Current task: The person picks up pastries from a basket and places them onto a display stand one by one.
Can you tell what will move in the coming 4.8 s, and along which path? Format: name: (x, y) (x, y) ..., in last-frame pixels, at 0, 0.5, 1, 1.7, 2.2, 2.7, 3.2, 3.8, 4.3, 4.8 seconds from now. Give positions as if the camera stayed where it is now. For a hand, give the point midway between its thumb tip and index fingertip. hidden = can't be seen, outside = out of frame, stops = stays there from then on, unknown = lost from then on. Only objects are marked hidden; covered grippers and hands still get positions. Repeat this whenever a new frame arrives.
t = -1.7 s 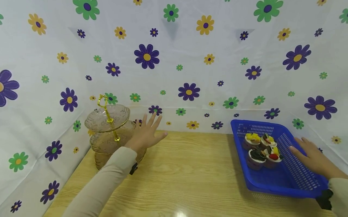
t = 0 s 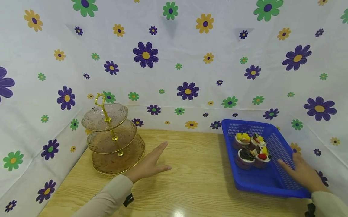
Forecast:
blue plastic basket: (263, 159) (245, 160) (226, 159) (202, 157) (190, 156) (183, 158) stops
chocolate-topped cupcake: (245, 159) (230, 159) (213, 159) (192, 156) (180, 157) (173, 158) stops
strawberry and fruit-topped cupcake: (262, 158) (246, 158) (229, 158) (207, 156) (196, 156) (189, 156) stops
left hand: (170, 152) (168, 152) (164, 152) (157, 151) (151, 150) (147, 148) (148, 146) (158, 144) (169, 146) unknown
right hand: (285, 154) (268, 155) (249, 155) (225, 155) (214, 153) (208, 153) (207, 147) (207, 144) (206, 144) (208, 138)

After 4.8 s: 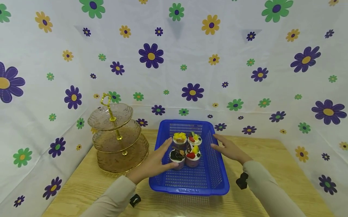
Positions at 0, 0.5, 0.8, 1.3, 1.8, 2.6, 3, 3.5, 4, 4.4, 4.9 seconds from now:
right hand: (212, 139) (214, 142) (214, 146) (215, 146) (215, 145) (214, 147) stops

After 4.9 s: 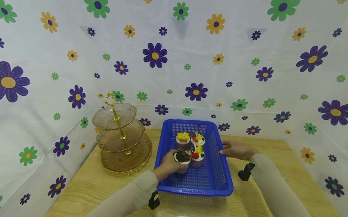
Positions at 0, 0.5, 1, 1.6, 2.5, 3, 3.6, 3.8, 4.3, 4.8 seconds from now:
chocolate-topped cupcake: (182, 160) (182, 154) (156, 142) (131, 140) (124, 140) stops
left hand: (183, 157) (183, 151) (157, 140) (133, 138) (125, 136) (128, 135) (129, 134) (127, 135) stops

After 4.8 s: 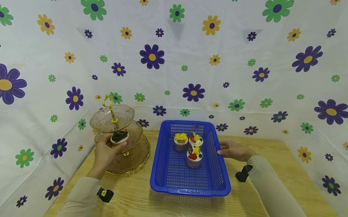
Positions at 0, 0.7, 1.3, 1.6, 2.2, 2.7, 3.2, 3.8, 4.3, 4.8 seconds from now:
strawberry and fruit-topped cupcake: (194, 158) (194, 158) (194, 158) (194, 158) (194, 158) (194, 158) (194, 157) (194, 157) (190, 148) (184, 141)
left hand: (124, 137) (117, 137) (129, 138) (149, 132) (187, 128) (194, 148) (193, 154) (193, 153) (190, 146) (184, 139)

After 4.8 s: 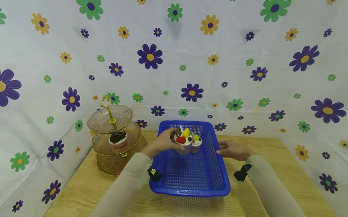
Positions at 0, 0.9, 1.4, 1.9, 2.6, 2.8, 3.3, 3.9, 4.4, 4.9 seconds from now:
strawberry and fruit-topped cupcake: (183, 142) (153, 148) (128, 151) (103, 153) (95, 152) (95, 151) (94, 147) (95, 145) (96, 143) (95, 141)
left hand: (183, 139) (152, 144) (128, 148) (100, 148) (95, 148) (95, 148) (95, 145) (99, 143) (100, 139) (99, 138)

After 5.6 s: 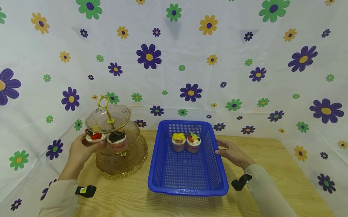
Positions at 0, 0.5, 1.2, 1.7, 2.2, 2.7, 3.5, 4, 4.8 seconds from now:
strawberry and fruit-topped cupcake: (96, 139) (99, 138) (102, 139) stops
left hand: (101, 135) (104, 133) (107, 136) (108, 136) (106, 136) (101, 136) (128, 129) (167, 113) (178, 131)

